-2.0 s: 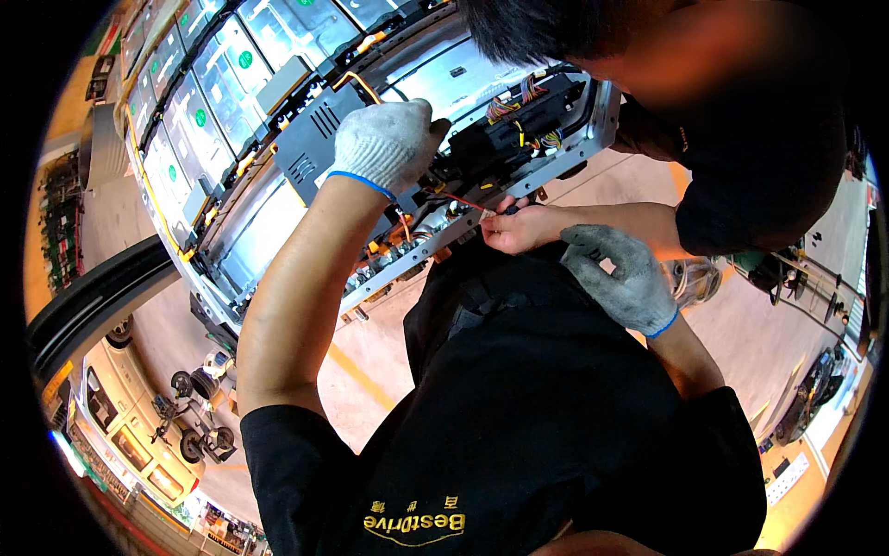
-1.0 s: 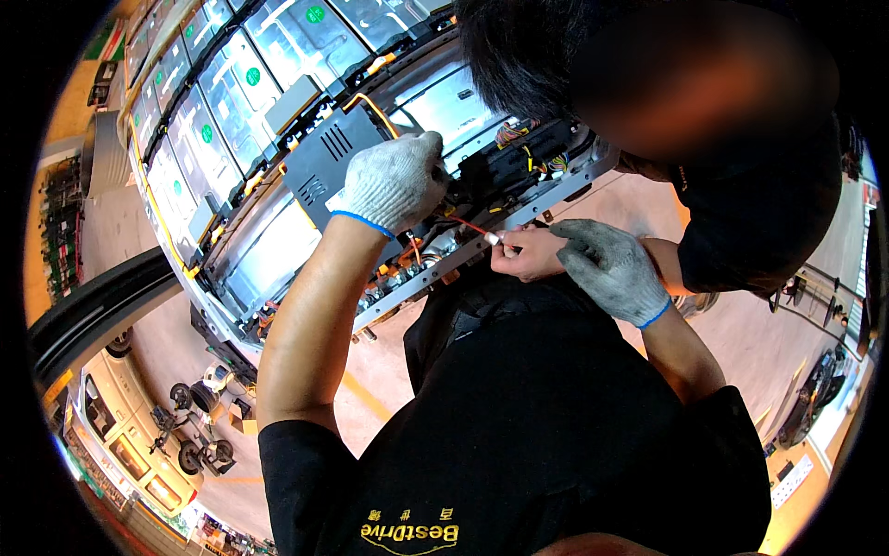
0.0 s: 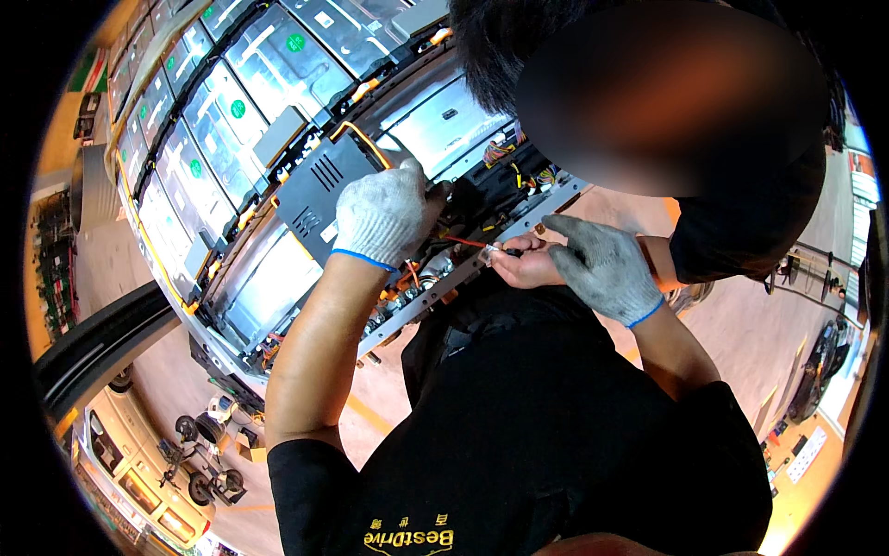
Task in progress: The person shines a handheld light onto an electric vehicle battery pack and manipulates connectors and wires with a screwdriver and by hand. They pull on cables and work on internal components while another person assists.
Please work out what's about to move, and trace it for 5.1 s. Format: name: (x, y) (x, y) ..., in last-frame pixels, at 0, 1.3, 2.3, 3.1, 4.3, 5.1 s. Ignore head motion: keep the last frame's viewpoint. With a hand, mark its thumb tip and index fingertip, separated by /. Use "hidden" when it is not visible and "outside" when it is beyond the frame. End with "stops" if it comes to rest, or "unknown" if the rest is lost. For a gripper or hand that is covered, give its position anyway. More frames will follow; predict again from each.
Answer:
black-handled socket screwdriver: (439, 193) (432, 214) (416, 199) hidden hidden hidden
left hand: (441, 195)/(414, 188) (432, 281)/(424, 261) (486, 285)/(488, 263) (449, 205)/(438, 189) (428, 202)/(419, 201) (424, 202)/(418, 199)
right hand: (554, 258)/(552, 220) (456, 216)/(442, 196) (442, 244)/(435, 209) (502, 210)/(495, 190) (498, 245)/(491, 199) (554, 304)/(551, 293)

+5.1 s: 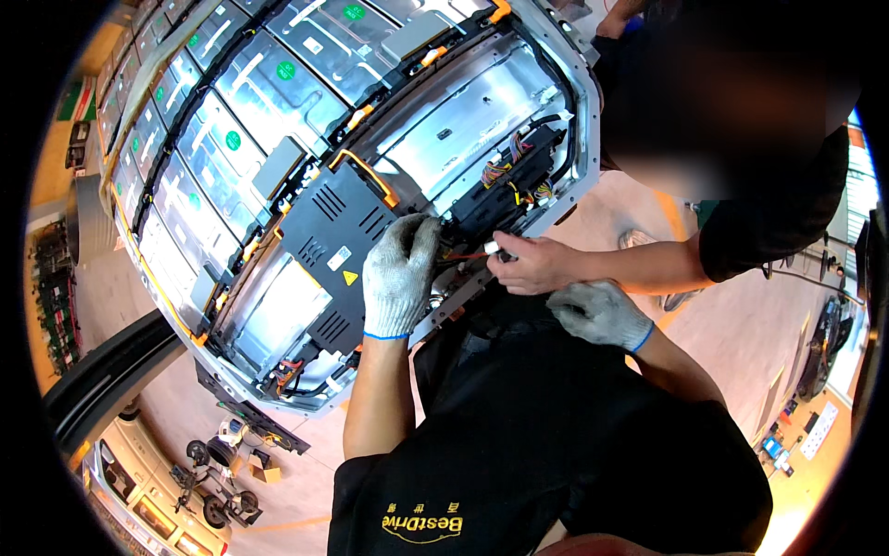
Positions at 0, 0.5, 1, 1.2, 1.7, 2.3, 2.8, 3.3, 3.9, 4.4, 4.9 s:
left hand: (428, 226)/(421, 222) (428, 225)/(423, 224) (428, 224)/(424, 223) (428, 221)/(423, 220) (428, 226)/(422, 222) (425, 226)/(419, 224) (423, 229)/(416, 224) (434, 233)/(431, 220) (420, 288)/(421, 268) (447, 224)/(429, 204) (400, 252)/(381, 219)
right hand: (559, 314)/(555, 304) (579, 305)/(576, 293) (580, 311)/(577, 296) (578, 314)/(575, 299) (580, 312)/(577, 297) (579, 323)/(577, 307) (573, 345)/(568, 323) (447, 255)/(430, 229) (437, 241)/(461, 219) (467, 241)/(458, 221) (444, 234)/(456, 214)

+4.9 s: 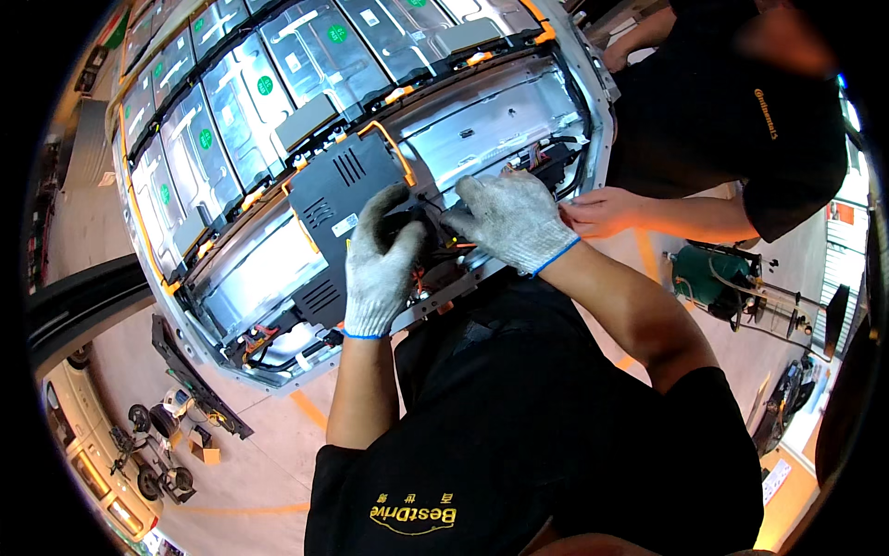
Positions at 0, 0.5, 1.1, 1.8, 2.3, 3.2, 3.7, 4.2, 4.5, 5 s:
black-handled socket screwdriver: (442, 218) (436, 211) (575, 191) (623, 180) (591, 210) (527, 267) (636, 220) (628, 187) (613, 176) (629, 193)
left hand: (417, 226)/(402, 192) (389, 223)/(380, 201) (502, 116)/(500, 100) (523, 146)/(524, 141) (480, 185)/(475, 174) (475, 286)/(464, 259) (533, 203)/(522, 179) (555, 146)/(539, 147) (549, 150)/(535, 156) (551, 180)/(547, 153)
right hand: (460, 219)/(474, 202) (452, 227)/(458, 204) (568, 197)/(579, 181) (654, 187)/(649, 173) (571, 202)/(558, 170) (534, 249)/(513, 259) (612, 222)/(595, 206) (605, 193)/(608, 185) (604, 186)/(597, 175) (611, 189)/(590, 176)

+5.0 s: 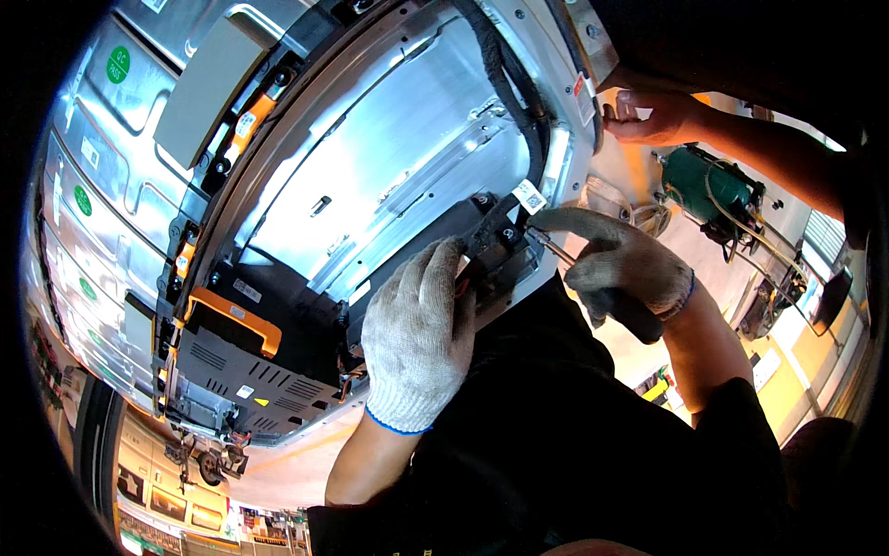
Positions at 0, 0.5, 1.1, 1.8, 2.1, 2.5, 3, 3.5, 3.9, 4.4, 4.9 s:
black-handled socket screwdriver: (600, 288) (592, 328) (524, 302) (508, 281) (517, 300) (516, 246) (515, 258) (514, 269) (533, 281) (521, 275) (531, 256)
left hand: (463, 289)/(452, 240) (436, 261)/(403, 221) (452, 268)/(417, 221) (460, 280)/(426, 228) (539, 338)/(537, 300) (523, 280)/(500, 215) (462, 291)/(431, 239) (533, 266)/(497, 229) (544, 259)/(497, 253) (548, 229)/(489, 238) (540, 230)/(476, 239)
right hand: (570, 283)/(540, 236) (568, 305)/(542, 253) (497, 276)/(496, 270) (485, 252)/(484, 249) (490, 233)/(481, 241) (540, 268)/(523, 219) (513, 273)/(543, 226) (529, 277)/(516, 236) (549, 320)/(519, 289) (549, 321)/(528, 290) (535, 286)/(515, 261)

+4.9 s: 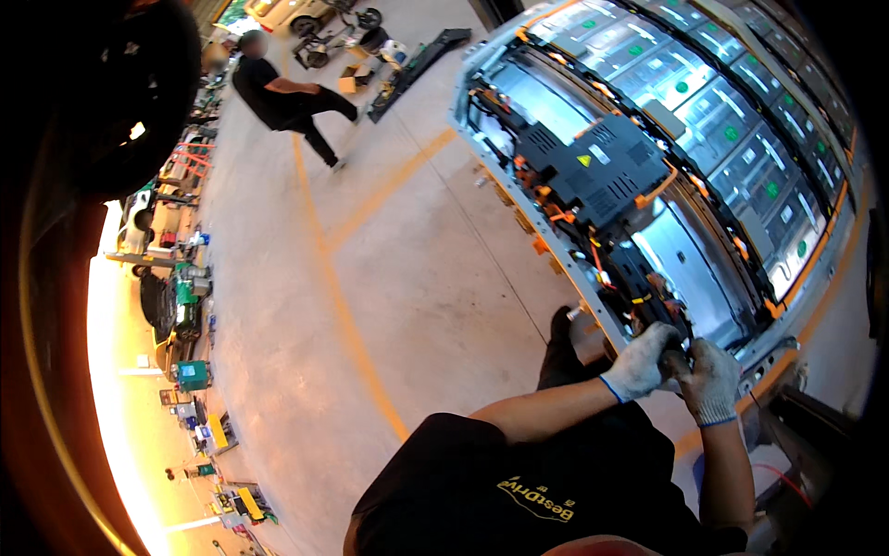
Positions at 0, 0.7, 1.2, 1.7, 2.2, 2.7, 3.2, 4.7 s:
left hand: (673, 370)/(676, 335) (670, 379)/(679, 344) (672, 379)/(680, 344) (672, 380)/(680, 341) (659, 365)/(678, 330) (681, 361)/(688, 346) (692, 357)/(705, 339) (566, 274)/(575, 272)
right hand: (674, 360)/(688, 348) (669, 366)/(685, 356) (677, 371)/(692, 361) (680, 369)/(690, 354) (665, 364)/(679, 347) (680, 375)/(690, 355) (696, 390)/(706, 371) (669, 349)/(682, 341)

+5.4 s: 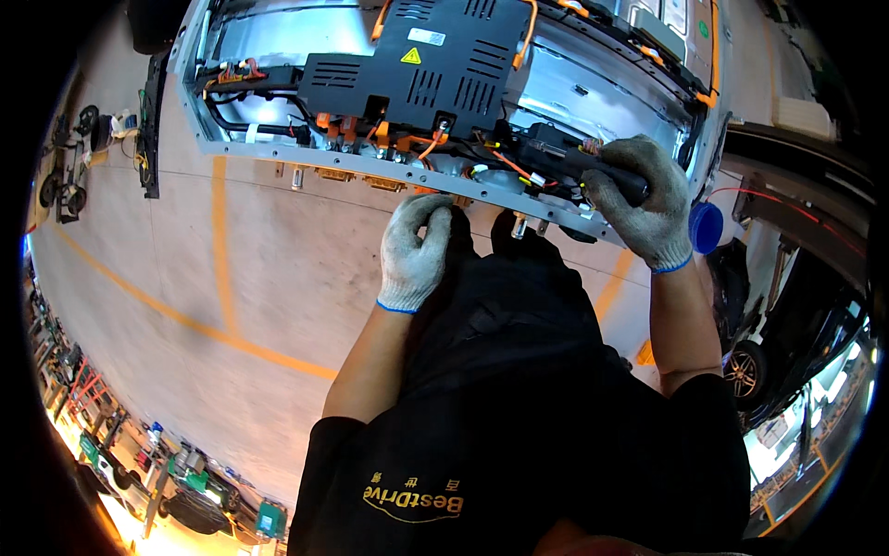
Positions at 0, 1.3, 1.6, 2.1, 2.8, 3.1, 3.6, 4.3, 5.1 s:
black-handled socket screwdriver: (600, 170) (543, 130) (540, 130) (534, 127) (530, 123) (529, 115) (528, 111) (524, 112) hidden
left hand: (444, 213)/(444, 200) (516, 173)/(504, 127) (553, 117)/(537, 81) (544, 129)/(529, 114) (540, 132)/(525, 111) (540, 117)/(512, 103) (543, 124)/(517, 104) (540, 117)/(517, 100) (559, 93)/(567, 92)
right hand: (587, 184)/(603, 155) (528, 144)/(537, 116) (520, 129)/(530, 102) (591, 262)/(591, 237) (625, 270)/(624, 255) (627, 266)/(623, 252) (622, 266)/(618, 250) (614, 267)/(611, 251) (598, 272)/(594, 260)

